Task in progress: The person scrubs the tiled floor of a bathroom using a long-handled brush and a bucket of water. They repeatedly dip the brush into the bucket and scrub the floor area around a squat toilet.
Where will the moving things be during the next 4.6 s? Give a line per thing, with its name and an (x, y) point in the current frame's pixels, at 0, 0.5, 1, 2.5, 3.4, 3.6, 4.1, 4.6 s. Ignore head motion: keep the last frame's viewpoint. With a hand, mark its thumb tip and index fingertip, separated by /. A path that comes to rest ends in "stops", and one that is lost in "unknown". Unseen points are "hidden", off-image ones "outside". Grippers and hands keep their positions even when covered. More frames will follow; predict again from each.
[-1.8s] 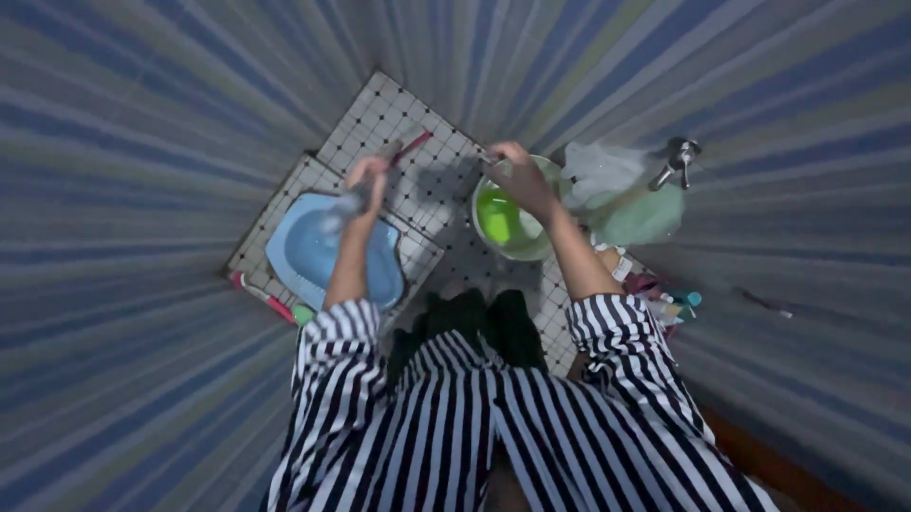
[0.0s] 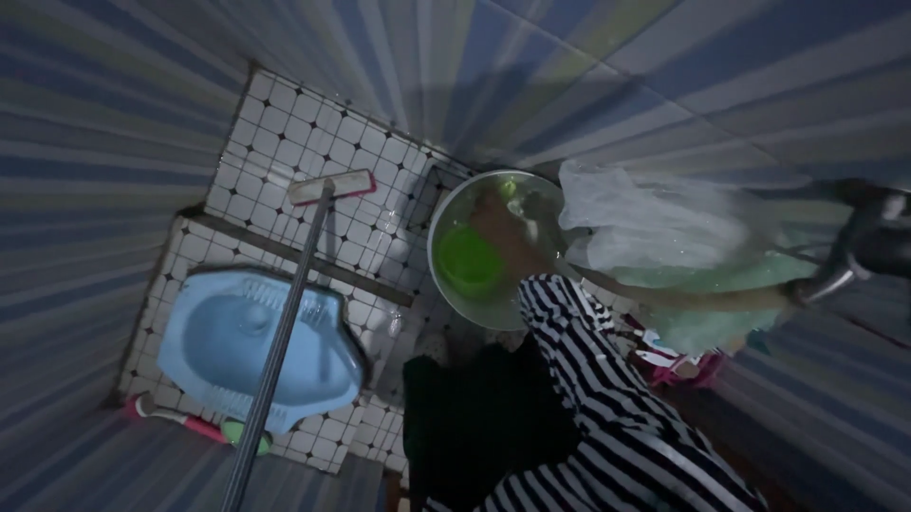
long-handled floor brush: hidden hidden (266, 342) (165, 444) (154, 471) (173, 473) outside outside
bright green water dipper: (468, 259) (483, 234) (491, 247) (378, 200) (294, 104) (272, 90) (226, 88) (200, 144)
right hand: (466, 211)/(469, 204) (478, 276)/(486, 265) (477, 287)/(492, 270) (368, 204)/(367, 203) (270, 126)/(268, 120) (253, 120)/(250, 117) (210, 135)/(217, 138) (205, 198)/(210, 205)

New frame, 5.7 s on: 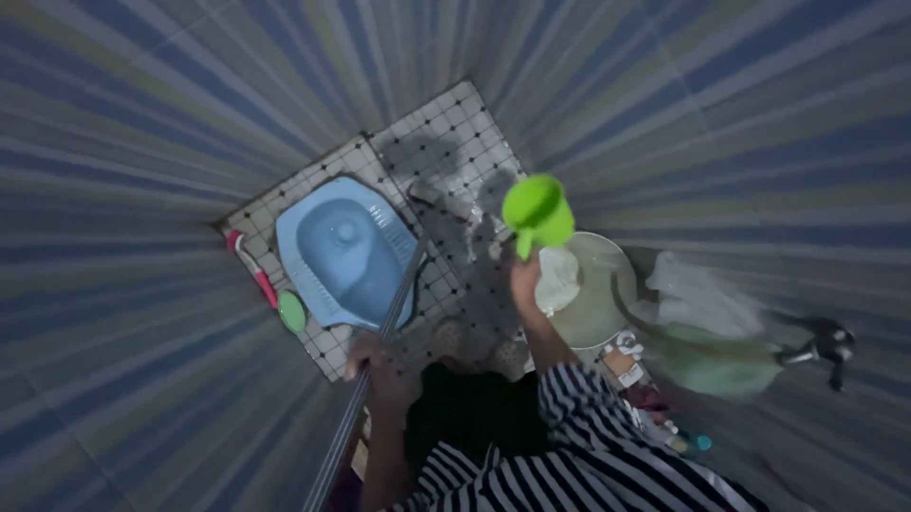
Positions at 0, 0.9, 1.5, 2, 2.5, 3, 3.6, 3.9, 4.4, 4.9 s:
long-handled floor brush: (387, 330) (484, 277) (538, 344) (550, 304) (593, 316) (565, 268) (613, 315) (599, 306) (641, 347) (610, 308)
bright green water dipper: (538, 212) (600, 318) stops
left hand: (379, 355)/(380, 356) (495, 254)/(498, 246) (524, 342)/(545, 327) (549, 301)/(553, 290) (579, 318)/(575, 310) (555, 274)/(562, 264) (593, 303)/(600, 288) (578, 294)/(576, 288) (605, 333)/(617, 325) (593, 304)/(615, 286)
right hand: (517, 242)/(523, 235) (577, 412)/(563, 343) outside (602, 430)/(598, 433) (694, 496)/(672, 488) (632, 389)/(623, 400) (714, 450)/(693, 444) (708, 438)/(686, 443) outside (714, 440)/(688, 450)

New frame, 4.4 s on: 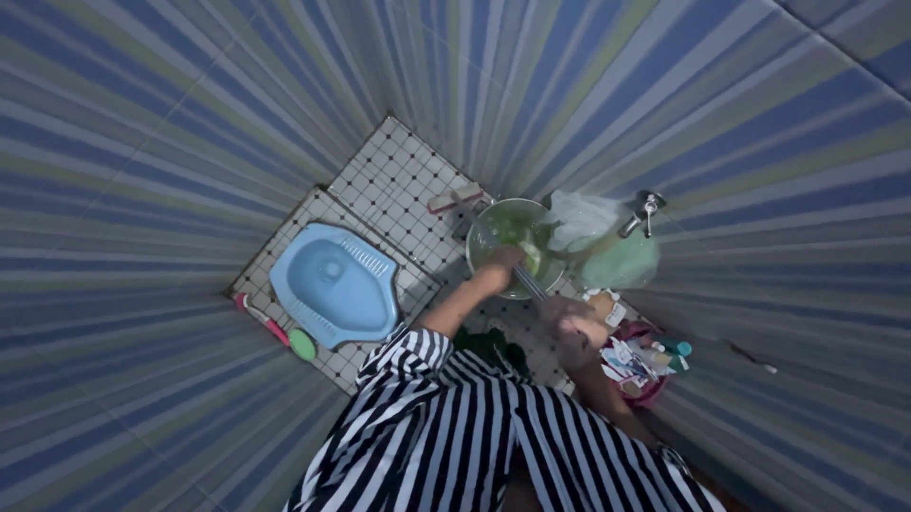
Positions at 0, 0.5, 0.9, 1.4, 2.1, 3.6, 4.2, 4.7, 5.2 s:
long-handled floor brush: (510, 260) (476, 239) (513, 260) (474, 228) (497, 230) (440, 235) (455, 242) (466, 264) (505, 341)
left hand: (517, 270)/(524, 260) (494, 248)/(503, 228) (519, 272)/(524, 260) (486, 238)/(492, 223) (513, 243)/(517, 235) (463, 236)/(463, 230) (475, 241)/(470, 228) (491, 261)/(488, 256) (545, 322)/(535, 322)
right hand: (566, 323)/(564, 334) (531, 294)/(526, 310) (563, 310)/(567, 318) (524, 277)/(524, 293) (565, 274)/(559, 283) (511, 272)/(497, 268) (527, 271)/(520, 271) (557, 302)/(563, 313) (590, 420)/(599, 426)

